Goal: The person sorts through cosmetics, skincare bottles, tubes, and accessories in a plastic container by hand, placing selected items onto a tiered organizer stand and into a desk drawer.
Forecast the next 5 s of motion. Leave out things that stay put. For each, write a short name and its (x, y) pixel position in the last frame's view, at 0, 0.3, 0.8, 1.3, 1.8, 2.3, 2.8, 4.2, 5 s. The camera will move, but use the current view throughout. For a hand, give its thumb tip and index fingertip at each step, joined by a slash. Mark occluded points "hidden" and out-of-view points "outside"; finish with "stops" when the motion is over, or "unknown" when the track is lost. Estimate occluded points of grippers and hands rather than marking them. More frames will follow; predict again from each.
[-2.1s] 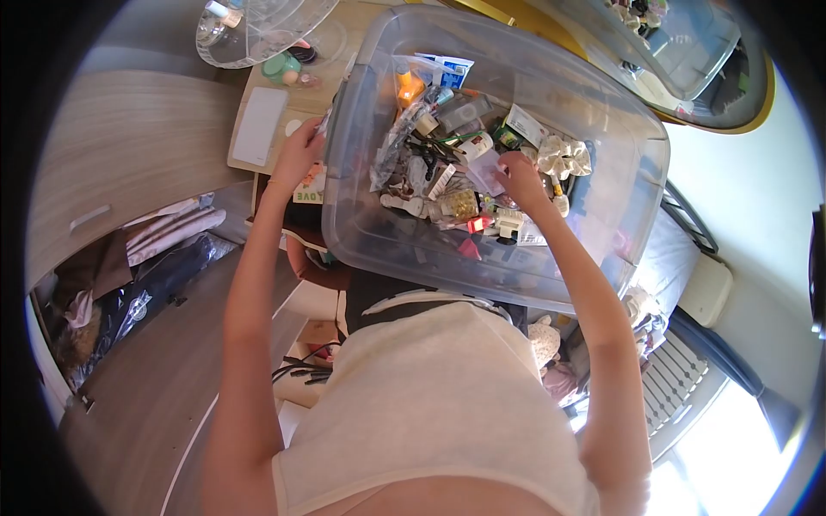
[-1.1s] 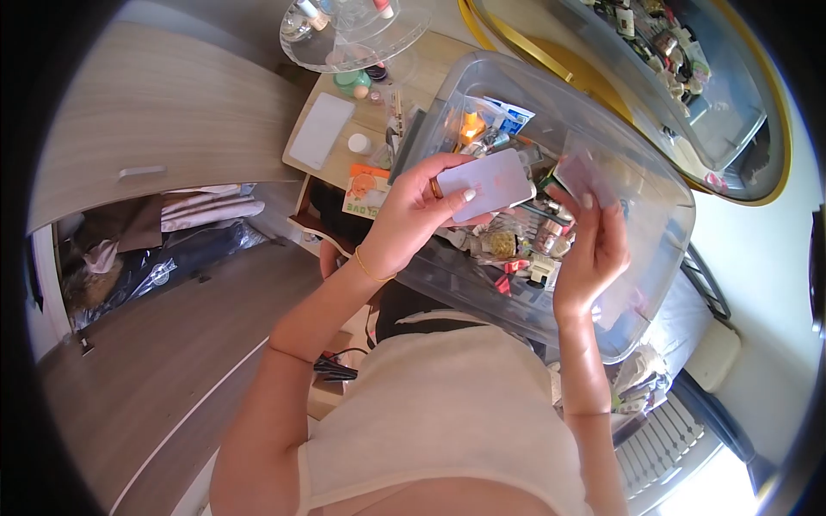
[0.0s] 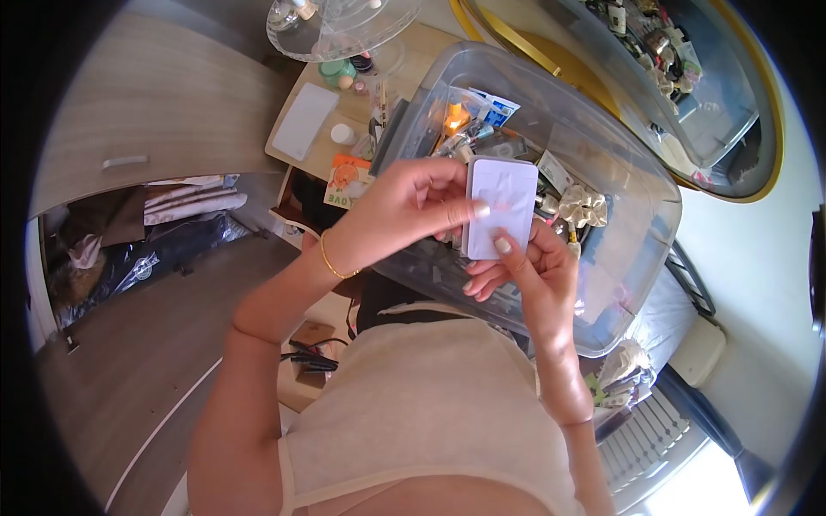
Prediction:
lavender sample sachets: (501, 209) (492, 203) (494, 201) (375, 105) outside outside (349, 7) stops
pinkish-red hair clip: (485, 278) (485, 278) (485, 278) (485, 278) (485, 278) (485, 278) (485, 278) hidden outside
bright red hair clip: (498, 259) (498, 259) (498, 259) (498, 259) (498, 259) (498, 259) (498, 259) (563, 236) (599, 242)
left hand: (483, 209)/(482, 203) (480, 215)/(477, 213) (480, 207)/(481, 207) (374, 115)/(374, 103) outside (343, 6)/outside (309, 22)/(302, 37) (515, 252)/(517, 250) outside
right hand: (506, 236)/(491, 233) (532, 222)/(485, 231) (517, 233)/(487, 238) (515, 253)/(499, 233) (492, 254)/(487, 234) (497, 257)/(493, 242) (612, 247)/(611, 227) (572, 238)/(569, 233) (605, 245)/(604, 241)

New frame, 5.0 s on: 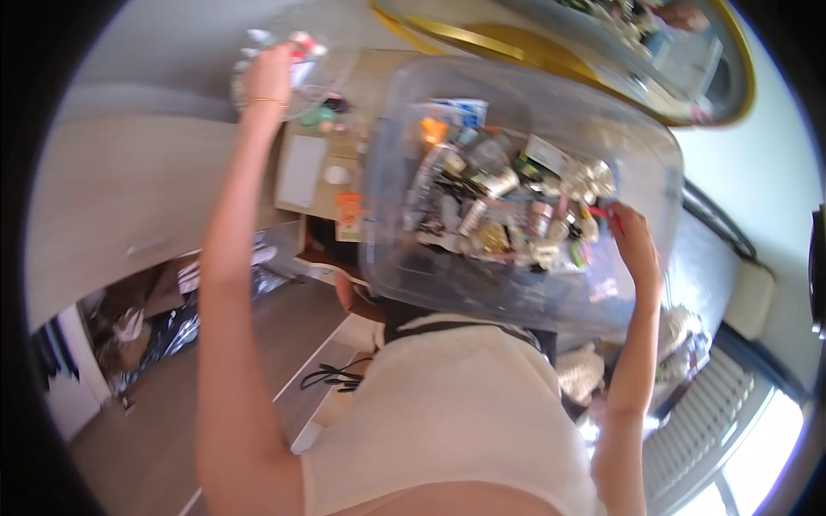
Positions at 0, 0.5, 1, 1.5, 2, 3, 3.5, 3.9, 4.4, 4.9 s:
bright red hair clip: (601, 213) (617, 207) (574, 211) (561, 194) (571, 250) (326, 260) (310, 251) (332, 229) hidden hidden
pale pink hair clip: (571, 208) (571, 208) (571, 208) (560, 202) (549, 195) (323, 256) (303, 253) (321, 233) hidden hidden
small gray hair clip: hidden hidden hidden hidden hidden (539, 214) (560, 196) (507, 197) (366, 240) (301, 264)
left hand: (287, 55)/(292, 52) (294, 50)/(277, 47) (328, 107)/(322, 106) (352, 148)/(351, 142) (394, 185)/(401, 179) (326, 240)/(325, 242) (310, 247)/(313, 244) (314, 236)/(312, 237) (305, 252)/(326, 234) (295, 250)/(298, 252)
right hand: (610, 214)/(608, 210) (618, 215)/(618, 207) (573, 213)/(573, 212) (552, 196)/(566, 204) (551, 213)/(540, 211) (536, 221)/(533, 210) (563, 213)/(553, 190) (527, 212)/(505, 184) (386, 306)/(353, 280) (557, 209)/(551, 199)

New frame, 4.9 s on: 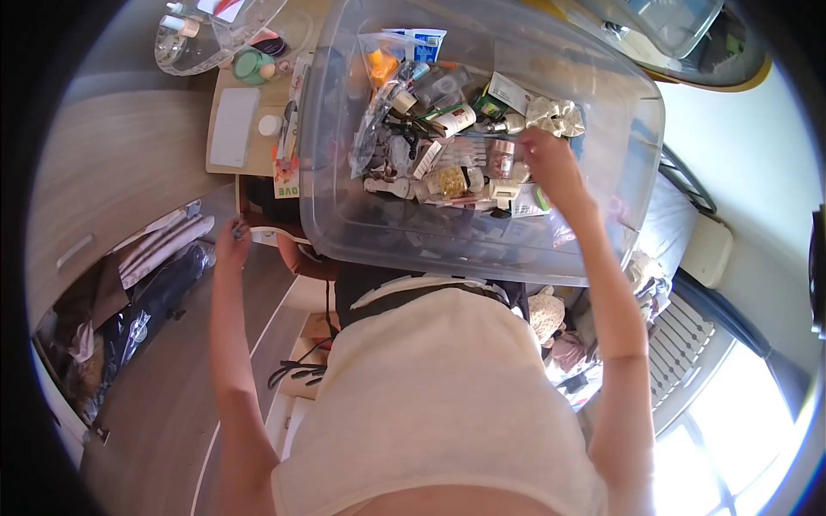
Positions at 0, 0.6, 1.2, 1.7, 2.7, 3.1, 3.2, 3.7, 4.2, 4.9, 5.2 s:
black U-shaped hair fork: hidden hidden (526, 156) (307, 209) (227, 269) (271, 225) (279, 205) hidden hidden hidden hidden
cream satin scrunchie: (555, 117) (555, 117) (555, 117) (523, 114) (241, 263) (281, 220) hidden hidden hidden hidden hidden
bunch of dark hair forks: (418, 125) (418, 125) (418, 125) (418, 125) (418, 125) (418, 125) (411, 127) (416, 124) (424, 124) (487, 121) (515, 113)
left hand: (231, 215)/(235, 217) (254, 204)/(263, 202) (226, 191)/(237, 173) (306, 178)/(321, 187) (204, 252)/(204, 231) (266, 206)/(273, 206) (274, 189)/(283, 187) (274, 170)/(273, 164) (254, 194)/(250, 185) (240, 161)/(247, 145) (287, 139)/(303, 130)
right hand: (527, 150)/(520, 140) (556, 154)/(564, 135) (525, 175)/(507, 171) (520, 114)/(530, 85) (323, 167)/(319, 140) (416, 140)/(419, 124) (430, 133)/(427, 121) (434, 123)/(429, 116) (446, 131)/(439, 120) (485, 128)/(483, 117) (519, 114)/(512, 106)

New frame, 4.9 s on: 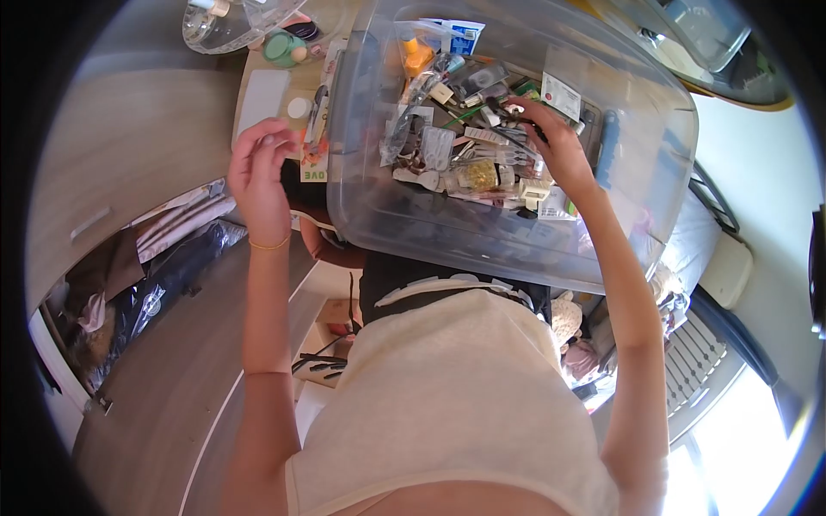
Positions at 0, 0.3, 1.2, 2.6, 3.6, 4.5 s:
bunch of dark hair forks: (523, 119) (549, 113) (501, 157) (481, 178) (435, 164) (335, 178)
left hand: (268, 141)/(277, 125) (318, 122)/(336, 113) (501, 145)/(501, 105) (485, 192)/(474, 187) (457, 180)/(459, 173) (323, 175)/(347, 157)
right hand: (520, 126)/(518, 114) (554, 115)/(548, 106) (515, 138)/(501, 132) (491, 148)/(502, 145) (430, 146)/(434, 155) (341, 176)/(360, 126)

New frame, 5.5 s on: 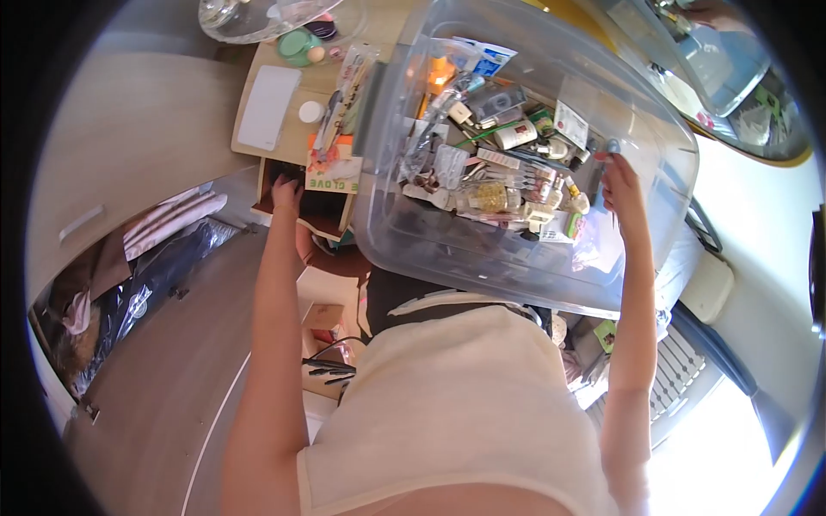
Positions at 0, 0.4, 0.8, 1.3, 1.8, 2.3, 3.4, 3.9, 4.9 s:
gold-collared dropper bottle: (578, 200) hidden hidden hidden hidden hidden (593, 192) (554, 109) outside
frosted silver-collared dropper bottle: (555, 150) (559, 160) (561, 169) (565, 179) (559, 180) hidden (595, 180) (611, 176) hidden
round silver-capped glass bottle: (554, 196) hidden hidden hidden hidden hidden (569, 206) outside outside
left hand: (295, 179)/(282, 172) (253, 176)/(246, 166) (279, 125)/(279, 103) (278, 136)/(283, 110) (387, 114)/(404, 94) (509, 204)/(507, 198) (541, 222)/(543, 202) outside outside
right hand: (605, 162)/(594, 162) (557, 157)/(553, 141) (555, 168)/(546, 147) (554, 185)/(562, 176) (545, 195)/(549, 184) (551, 198)/(548, 180) (581, 195)/(581, 179) (589, 179)/(594, 162) unknown

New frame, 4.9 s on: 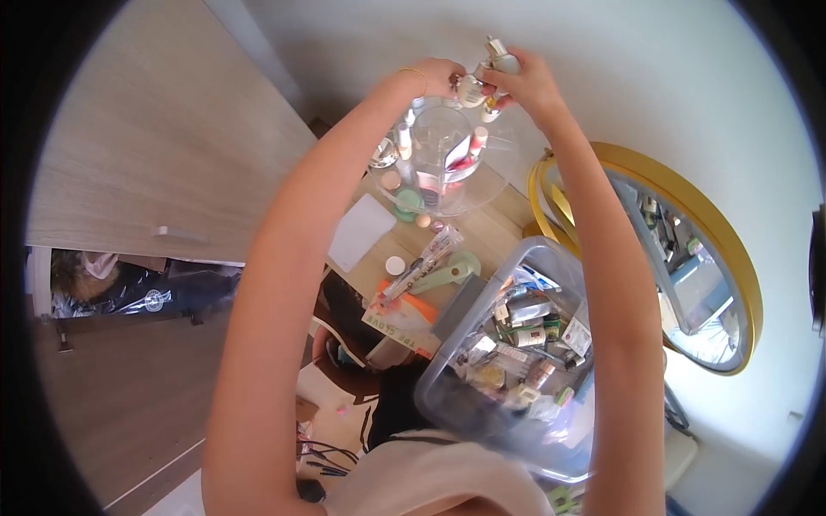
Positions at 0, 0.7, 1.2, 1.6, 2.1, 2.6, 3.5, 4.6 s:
frosted silver-collared dropper bottle: (503, 59) (498, 83) (510, 88) (500, 121) (507, 134) (509, 138) hidden (519, 150)
small clear glass bottle: (456, 85) (458, 88) (451, 90) (449, 90) (442, 83) (444, 83) hidden (472, 109)
rose-pink jar with silver lid: (539, 374) (539, 374) (539, 374) (539, 374) (539, 374) (539, 374) (538, 372) (462, 221)
left hand: (454, 98)/(463, 81) (453, 97)/(475, 87) (446, 95)/(467, 85) (443, 93)/(467, 76) (432, 90)/(449, 74) (422, 74)/(448, 56) (531, 495)/(555, 492) (469, 230)/(453, 186)
right hand: (480, 70)/(484, 60) (479, 87)/(481, 83) (495, 83)/(496, 84) (495, 106)/(498, 99) (507, 140)/(506, 111) (514, 142)/(511, 104) (534, 368)/(539, 368) (522, 368)/(544, 337)

